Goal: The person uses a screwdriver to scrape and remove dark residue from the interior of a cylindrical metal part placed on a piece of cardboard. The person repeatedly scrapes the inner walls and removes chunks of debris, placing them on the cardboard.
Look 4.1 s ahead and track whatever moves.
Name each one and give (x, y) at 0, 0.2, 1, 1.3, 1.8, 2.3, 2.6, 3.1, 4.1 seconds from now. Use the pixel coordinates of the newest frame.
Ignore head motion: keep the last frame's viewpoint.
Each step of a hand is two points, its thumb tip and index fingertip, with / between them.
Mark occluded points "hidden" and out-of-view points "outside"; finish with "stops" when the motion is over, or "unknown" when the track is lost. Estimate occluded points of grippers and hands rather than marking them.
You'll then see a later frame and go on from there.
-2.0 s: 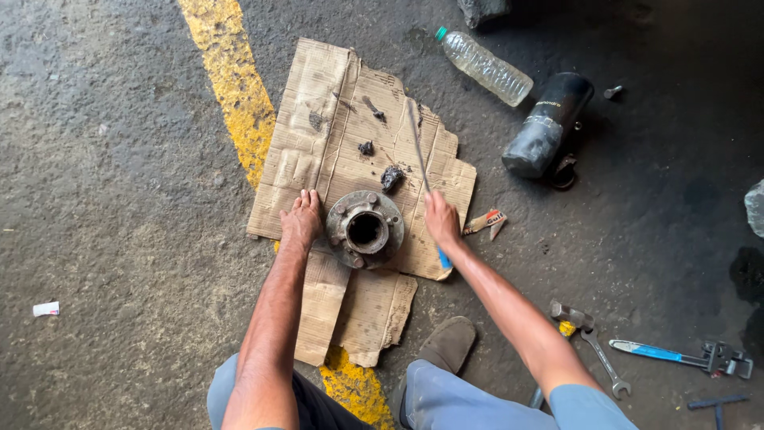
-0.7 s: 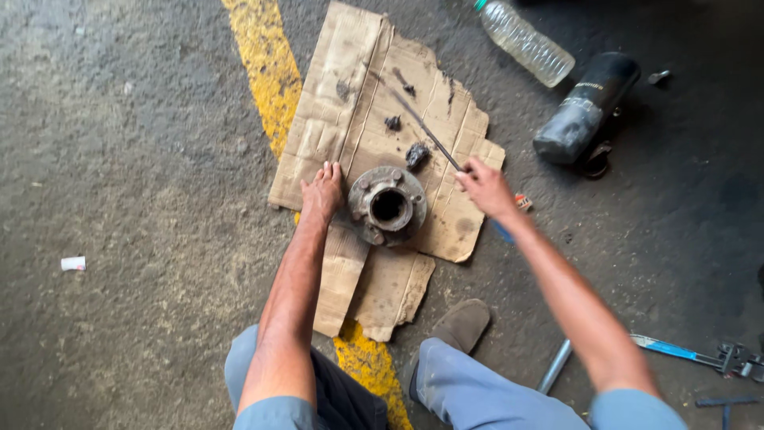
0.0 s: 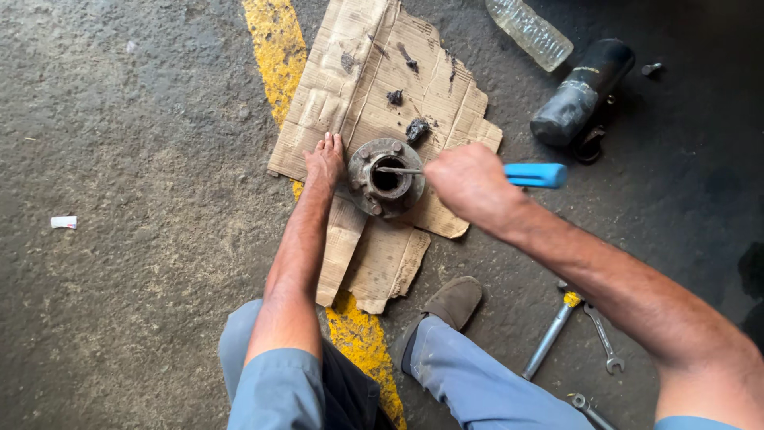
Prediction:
long screwdriver with blue handle: (466, 173) (465, 157) (457, 170) (481, 190) (482, 143) (428, 156) (441, 180) (487, 199) (481, 73)
right hand: (453, 176)/(453, 179) (442, 172)/(445, 176) (444, 181)/(449, 185) (462, 192)/(459, 197) (492, 155)/(484, 158) (442, 164)/(441, 165) (451, 190)/(454, 191) (504, 213)/(505, 211) (479, 72)/(462, 72)

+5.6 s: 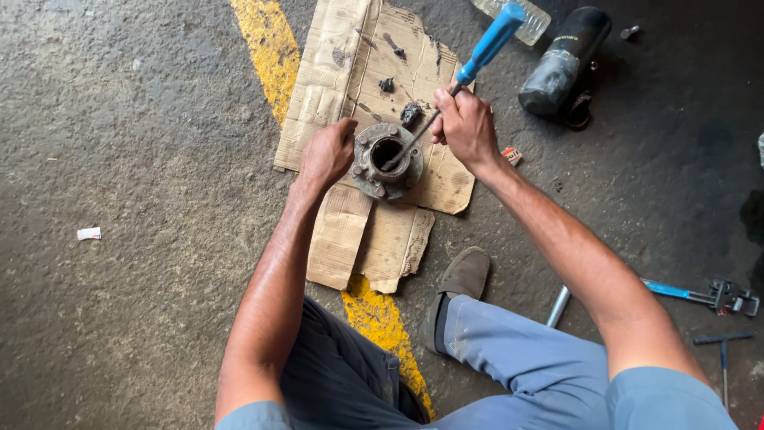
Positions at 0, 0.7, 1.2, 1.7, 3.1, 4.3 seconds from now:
long screwdriver with blue handle: (452, 93) (410, 108) (383, 121) (367, 135) (402, 148) (397, 135)
left hand: (350, 130)/(354, 124) (359, 126)/(366, 106) (354, 119)/(364, 104) (363, 121)/(365, 114) (360, 127)/(369, 113) (363, 129)/(372, 116)
right hand: (444, 91)/(437, 107) (400, 109)/(395, 115) (379, 136)/(392, 139) (369, 149)/(380, 148) (389, 151)/(395, 154) (393, 141)/(406, 149)

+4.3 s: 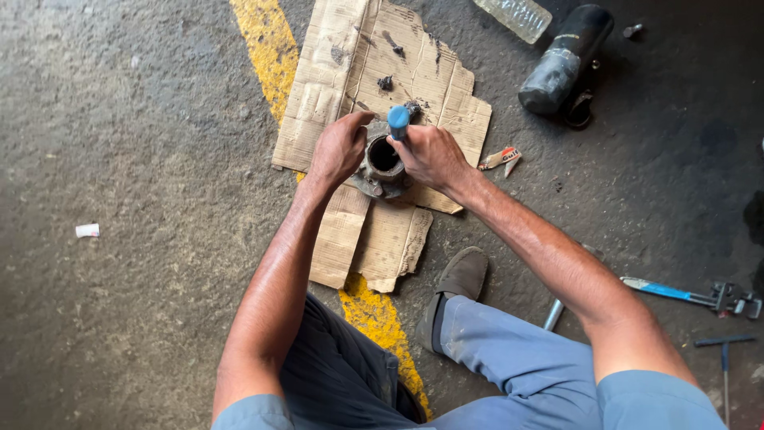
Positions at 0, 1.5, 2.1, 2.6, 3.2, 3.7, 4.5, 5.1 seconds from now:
long screwdriver with blue handle: (398, 134) (400, 116) (405, 135) (408, 115) (407, 139) (406, 121) (387, 121) (403, 123)

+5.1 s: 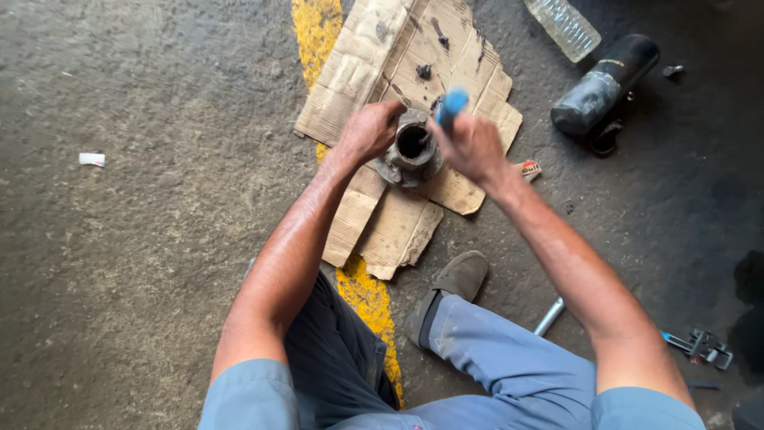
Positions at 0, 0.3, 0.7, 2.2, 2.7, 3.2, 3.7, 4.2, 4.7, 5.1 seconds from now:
long screwdriver with blue handle: (443, 119) (456, 125) (463, 134) (464, 102) (450, 113) (448, 111) (450, 100) (438, 140) (442, 129) (448, 134)
left hand: (395, 115)/(402, 111) (397, 115)/(404, 111) (399, 117)/(406, 111) (397, 120)/(403, 115) (397, 121)/(402, 117) (395, 121)/(400, 117) (400, 126)/(403, 122) (395, 124)/(398, 121) (397, 126)/(401, 122) (396, 133)/(400, 127)
right hand: (428, 127)/(438, 139) (439, 134)/(439, 143) (444, 141)/(440, 143) (447, 118)/(441, 131) (439, 118)/(441, 127) (439, 119)/(447, 136) (436, 127)/(445, 145) (435, 134)/(441, 147) (433, 142)/(434, 152) (434, 153)/(435, 149)

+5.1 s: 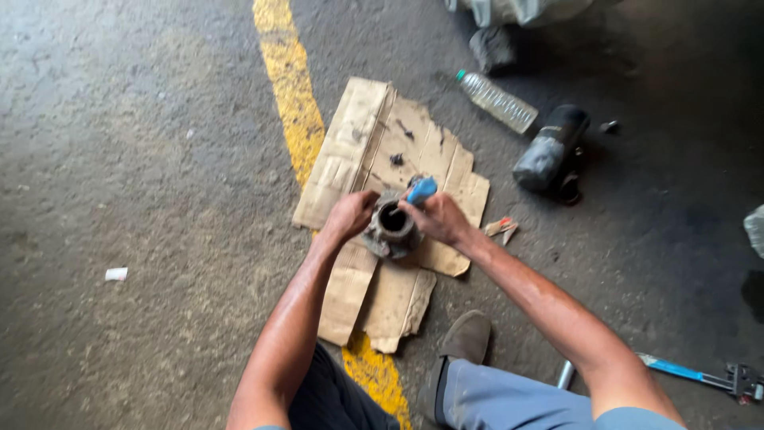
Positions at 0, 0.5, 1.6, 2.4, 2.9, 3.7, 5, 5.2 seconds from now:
long screwdriver with blue handle: (413, 198) (400, 214) (413, 193) (406, 203) (404, 190) (409, 199) (399, 209) (374, 236)
left hand: (372, 205)/(376, 200) (370, 204)/(374, 201) (371, 200)/(375, 198) (370, 199)/(375, 196) (369, 199)/(374, 196) (368, 201)/(373, 197) (297, 266)/(294, 265) (283, 261)/(280, 260)
right hand: (404, 215)/(405, 212) (398, 211)/(395, 215) (406, 191)/(402, 194) (393, 198)/(390, 199) (394, 188)/(391, 194) (399, 204)/(396, 208) (381, 211)/(372, 207) (359, 231)/(352, 221)

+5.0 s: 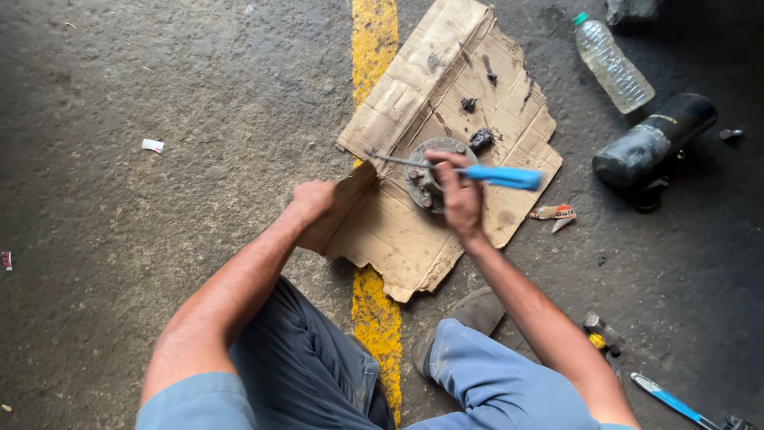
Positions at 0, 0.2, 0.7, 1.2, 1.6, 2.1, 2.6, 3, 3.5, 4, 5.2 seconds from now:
long screwdriver with blue handle: (460, 171) (424, 193) (400, 231) (394, 215) (395, 214) (401, 187) (388, 203) (409, 220) (394, 218) (391, 210) (592, 188)
torn, stained cardboard sheet: (436, 127) (441, 127) (433, 123) (434, 124) (425, 124) (433, 122) (434, 126) (411, 128) (426, 130) (427, 129) (465, 141)
left hand: (331, 196)/(329, 194) (318, 187)/(316, 184) (314, 182)/(313, 182) (322, 185)/(318, 181) (315, 182)/(314, 178) (321, 186)/(319, 183) (330, 189)/(323, 188) (321, 186)/(315, 186) (328, 186)/(321, 184) (330, 185)/(325, 176) (364, 195)/(353, 188)
right hand: (440, 167)/(430, 160) (408, 183)/(404, 170) (401, 226)/(388, 221) (401, 220)/(396, 217) (400, 217)/(398, 213) (405, 189)/(410, 185) (393, 206)/(394, 198) (414, 227)/(402, 208) (393, 221)/(390, 213) (395, 215)/(388, 212) (567, 190)/(544, 179)

